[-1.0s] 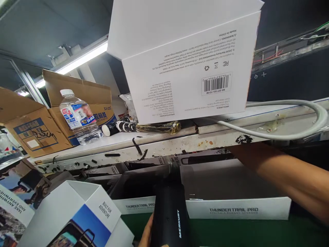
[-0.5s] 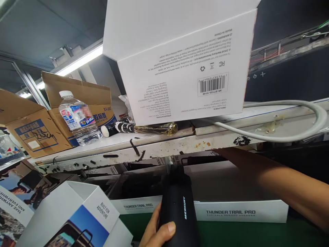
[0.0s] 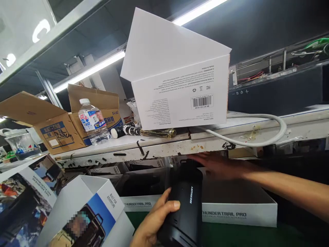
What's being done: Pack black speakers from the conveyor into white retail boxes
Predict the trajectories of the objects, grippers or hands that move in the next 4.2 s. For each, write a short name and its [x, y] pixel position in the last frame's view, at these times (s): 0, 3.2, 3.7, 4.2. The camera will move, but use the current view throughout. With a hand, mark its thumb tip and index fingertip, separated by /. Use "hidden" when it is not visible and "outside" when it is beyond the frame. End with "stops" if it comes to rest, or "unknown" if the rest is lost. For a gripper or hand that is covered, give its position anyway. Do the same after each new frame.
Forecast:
black Merkury speaker: [184, 204] [207, 185] [204, 178] [194, 171]
clear plastic insert tray: hidden hidden [233, 175] [218, 175]
left hand: [176, 202]/[173, 188] [207, 200]/[203, 173] [201, 196]/[197, 169] [191, 188]/[186, 163]

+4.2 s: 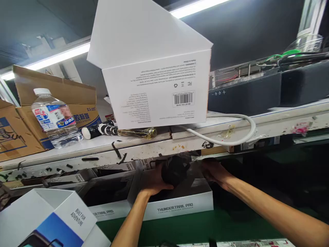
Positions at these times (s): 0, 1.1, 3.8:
clear plastic insert tray: [198, 173] [186, 180] hidden
right hand: [200, 162]/[204, 167] [196, 177]/[196, 178] outside

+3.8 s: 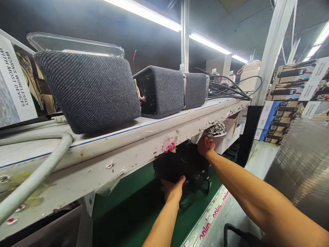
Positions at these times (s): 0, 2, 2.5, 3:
white Thunder Trail retail box: hidden [166, 182] [140, 216] outside
left hand: [184, 176]/[163, 181] [90, 202]/[108, 195] unknown
right hand: [202, 143]/[203, 140] [104, 221]/[102, 215] unknown

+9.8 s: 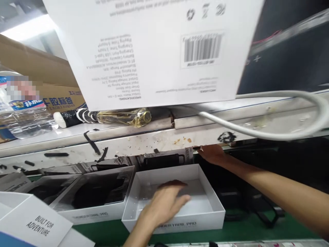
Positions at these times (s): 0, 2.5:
white Thunder Trail retail box: [174, 199] [161, 210]
left hand: [191, 198]/[190, 186] [122, 201]/[122, 198]
right hand: [202, 154]/[205, 149] [160, 218]/[147, 187]

